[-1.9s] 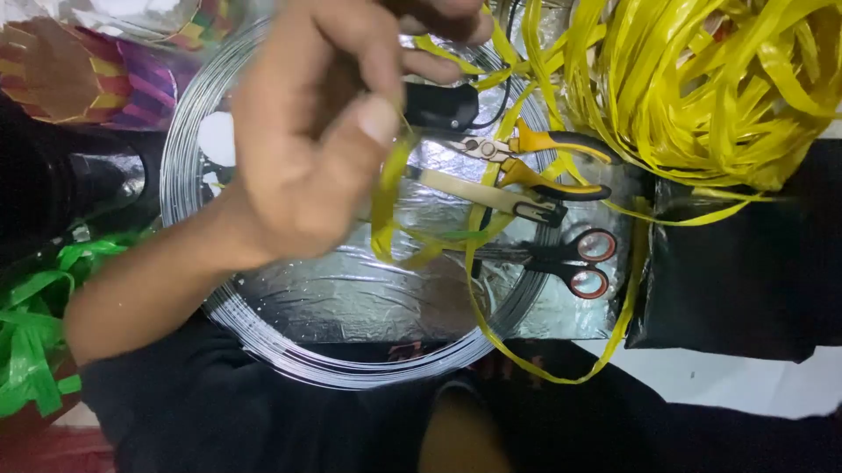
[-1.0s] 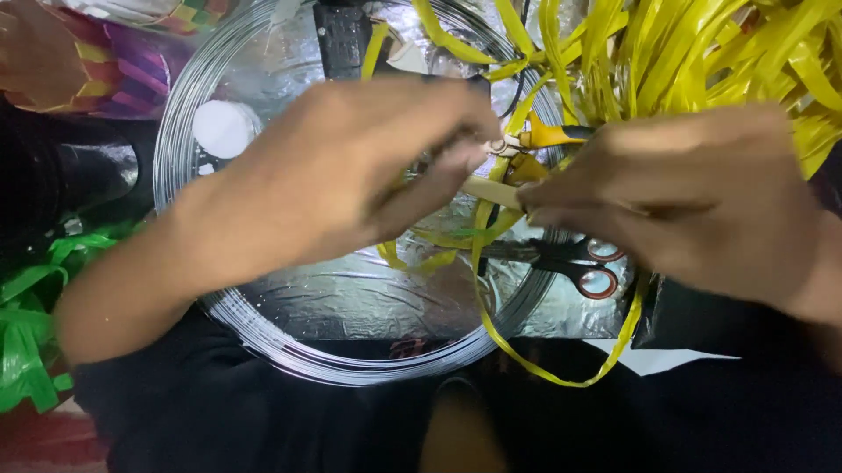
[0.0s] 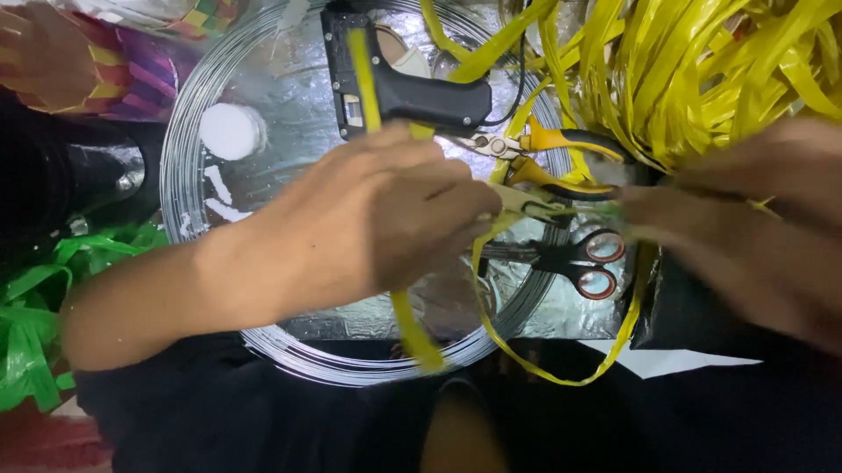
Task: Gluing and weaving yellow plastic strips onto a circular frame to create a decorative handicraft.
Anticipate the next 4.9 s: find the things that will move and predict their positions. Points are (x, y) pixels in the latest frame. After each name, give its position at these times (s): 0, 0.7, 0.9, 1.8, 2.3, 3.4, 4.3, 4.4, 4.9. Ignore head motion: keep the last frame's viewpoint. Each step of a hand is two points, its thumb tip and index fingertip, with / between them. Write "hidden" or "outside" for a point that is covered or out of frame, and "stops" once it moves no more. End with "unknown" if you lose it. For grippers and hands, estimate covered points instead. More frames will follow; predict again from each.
yellow-wrapped wire stem with green tip: hidden hidden hidden (472, 105) (367, 90) (376, 82) (375, 66) (362, 58) (338, 14)
black hot glue gun: (392, 89) (392, 89) (392, 89) (392, 89) (392, 89) (392, 89) (352, 82) (351, 76) (660, 120)
short thin yellow plastic strip: (579, 210) hidden hidden (604, 129) hidden hidden (636, 440) stops
long yellow plastic strip: (403, 309) (354, 266) stops
left hand: (474, 220)/(471, 218) (443, 262)/(382, 122) (502, 288)/(520, 185) (482, 134)/(460, 123) (371, 139)/(359, 126) (325, 94)/(349, 95) (314, 41)/(361, 56) (312, 40)/(360, 55) (317, 49)/(375, 61)

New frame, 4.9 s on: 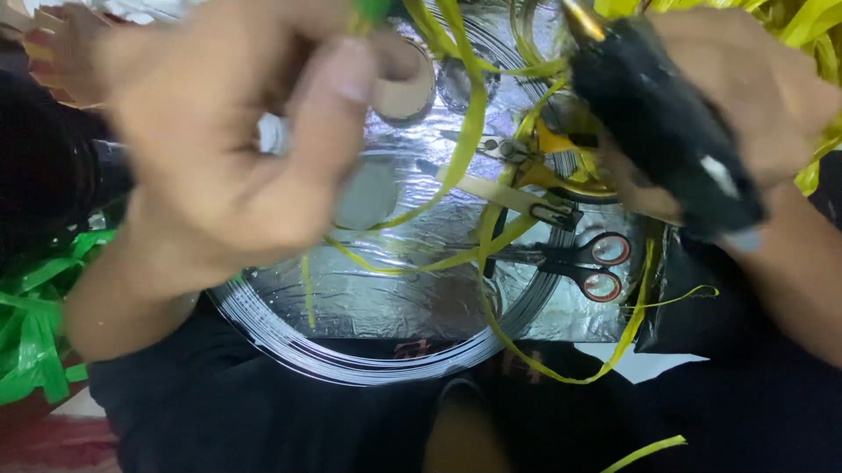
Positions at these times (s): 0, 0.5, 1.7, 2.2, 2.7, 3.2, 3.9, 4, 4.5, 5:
yellow-wrapped wire stem with green tip: (360, 21) (497, 97) (510, 93) (512, 95) (510, 89) (511, 89) (513, 89) (513, 89) (486, 76) (438, 93)
black hot glue gun: (658, 125) (633, 180) (637, 172) (632, 166) (630, 158) (632, 159) (631, 162) (631, 162) (573, 141) (515, 122)
left hand: (343, 51)/(392, 64) (487, 118)/(470, 129) (497, 117)/(484, 116) (498, 122)/(485, 121) (498, 116)/(484, 119) (496, 113)/(478, 121) (496, 114)/(486, 114) (495, 116)/(483, 116) (461, 102)/(459, 101) (351, 167)/(364, 156)
right hand: (612, 117)/(632, 80) (585, 175)/(590, 162) (592, 144)/(589, 147) (598, 132)/(600, 144) (606, 131)/(602, 148) (604, 125)/(603, 151) (600, 129)/(601, 145) (599, 122)/(599, 143) (557, 127)/(574, 105) (408, 111)/(418, 98)

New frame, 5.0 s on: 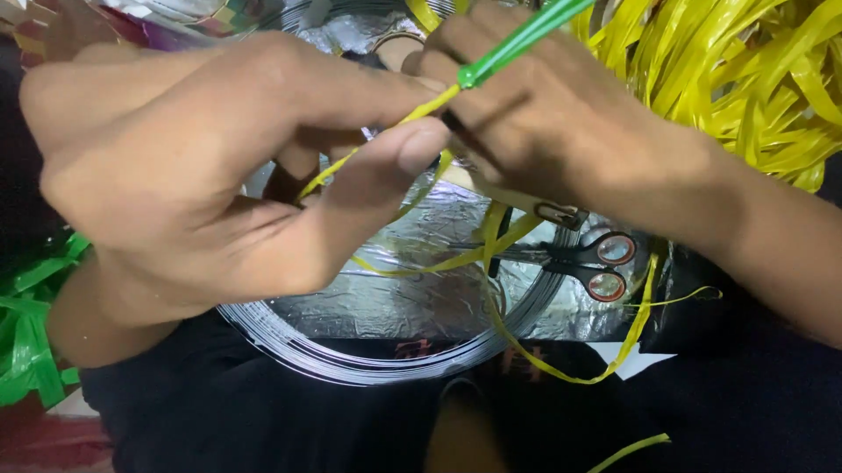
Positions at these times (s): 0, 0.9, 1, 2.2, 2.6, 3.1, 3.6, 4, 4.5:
yellow-wrapped wire stem with green tip: (455, 89) (458, 73) (486, 91) (523, 101) (531, 113) (529, 108) (533, 113) (532, 123) (536, 126)
black hot glue gun: (531, 122) (382, 74) stops
short thin yellow plastic strip: (630, 448) (630, 448) (624, 423) (555, 157) (561, 139) (555, 116) (580, 119) (571, 112) (576, 112)
left hand: (364, 166)/(376, 155) (429, 142)/(436, 123) (452, 127)/(456, 110) (515, 138)/(499, 137) (521, 155)/(509, 149) (516, 147)/(502, 146) (519, 157)/(512, 151) (522, 162)/(510, 156) (527, 167)/(510, 160)
right hand: (415, 107)/(426, 94) (498, 192)/(499, 170) (527, 333)/(489, 304) (608, 158)/(575, 146) (597, 129)/(580, 119) (566, 110)/(574, 101) (540, 146)/(564, 121) (560, 121)/(565, 128) (560, 123)/(568, 126)

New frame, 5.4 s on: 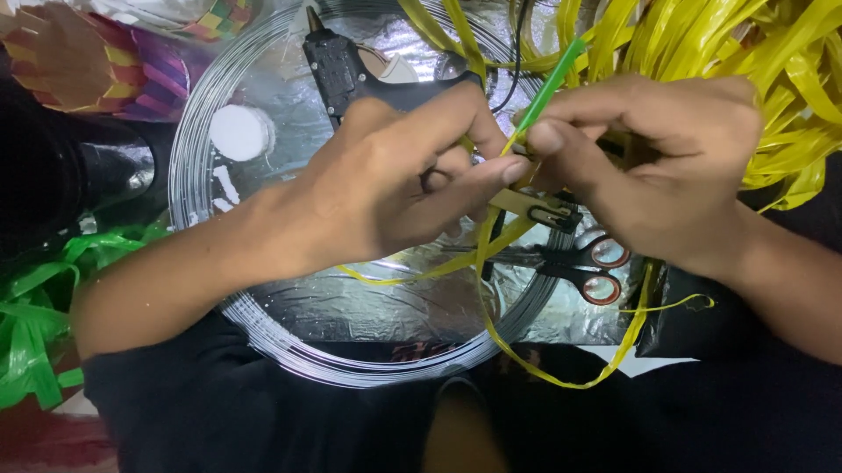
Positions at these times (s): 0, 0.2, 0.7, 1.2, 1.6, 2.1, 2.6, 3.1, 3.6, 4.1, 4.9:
yellow-wrapped wire stem with green tip: (517, 134) (519, 131) (524, 136) (527, 157) (553, 152) (557, 144) (541, 133) (550, 138) (535, 144) (541, 159) (566, 157)
short thin yellow plastic strip: (533, 160) (535, 163) (529, 164) (537, 168) (543, 170) (544, 178) (540, 145) (540, 152) (539, 160) (546, 172) (566, 212)
left hand: (515, 177)/(484, 170) (517, 175)/(489, 168) (514, 153)/(525, 163) (514, 173)/(526, 182) (485, 115)/(518, 94) (528, 181)/(535, 152) (496, 149)/(513, 120) (516, 164)/(534, 142) (497, 167)/(507, 133) (525, 195)/(521, 163) (504, 187)/(525, 137)
right hand: (533, 132)/(531, 134) (533, 131)/(532, 134) (534, 139)/(543, 129) (527, 171)/(531, 123) (557, 159)/(564, 129) (554, 155)/(558, 125) (532, 179)/(547, 138) (540, 152)/(545, 141) (534, 195)/(536, 179) (529, 172)/(544, 151) (542, 173)/(568, 137)

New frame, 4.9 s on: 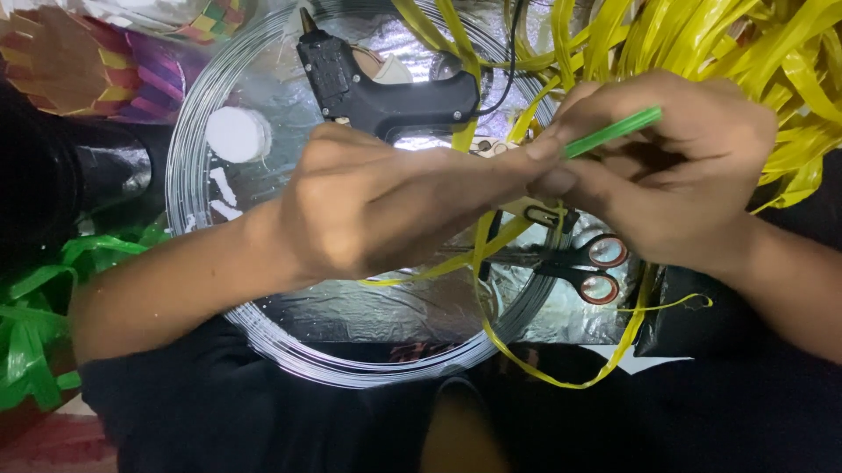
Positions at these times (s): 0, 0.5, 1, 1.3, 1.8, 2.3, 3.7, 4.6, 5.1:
yellow-wrapped wire stem with green tip: (559, 155) (543, 156) (531, 185) (535, 184) (516, 160) (519, 117) (536, 168) (537, 165) (524, 126)
short thin yellow plastic strip: (559, 210) (548, 183) (534, 151) (535, 153) (527, 140) (520, 128) (532, 169) (537, 168) (532, 135)
left hand: (499, 186)/(518, 135) (494, 169)/(531, 133) (494, 172)/(528, 170) (493, 183)/(522, 177) (498, 164)/(494, 163) (493, 128)/(484, 87) (494, 179)/(529, 159) (522, 208)/(514, 190) (498, 161)/(490, 165)
right hand: (535, 172)/(561, 135) (527, 160)/(544, 141) (592, 217)/(538, 151) (618, 207)/(541, 135) (531, 171)/(513, 165) (544, 205)/(521, 169) (530, 188)/(535, 159) (550, 175)/(539, 155) (548, 175)/(539, 164)

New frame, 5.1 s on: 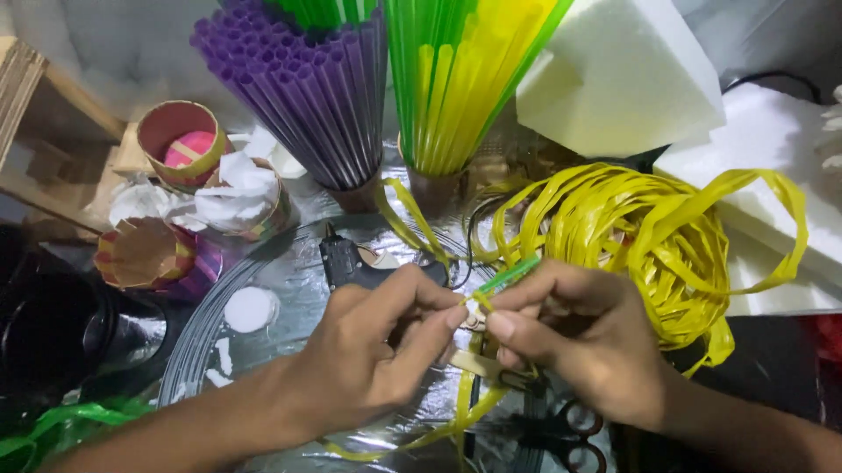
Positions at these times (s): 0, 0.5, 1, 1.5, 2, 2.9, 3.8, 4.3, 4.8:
yellow-wrapped wire stem with green tip: (475, 296) (479, 315) (493, 342) (496, 355) (493, 318) (499, 310) (523, 365) (522, 336) (498, 339)
short thin yellow plastic strip: (482, 302) (477, 321) (492, 344) (495, 358) (489, 321) (495, 315) (521, 367) (519, 338) (497, 341)
left hand: (460, 318)/(455, 322) (466, 336)/(459, 343) (476, 355)/(484, 369) (472, 366)/(462, 410) (453, 334)/(468, 351) (453, 338)/(465, 323) (463, 372)/(491, 400) (484, 358)/(479, 350) (474, 366)/(472, 400)
right hand: (496, 329)/(490, 323) (490, 338)/(485, 332) (499, 353)/(484, 331) (502, 372)/(479, 350) (497, 331)/(484, 318) (501, 337)/(500, 331) (521, 359)/(515, 365) (525, 331)/(517, 327) (504, 340)/(499, 334)

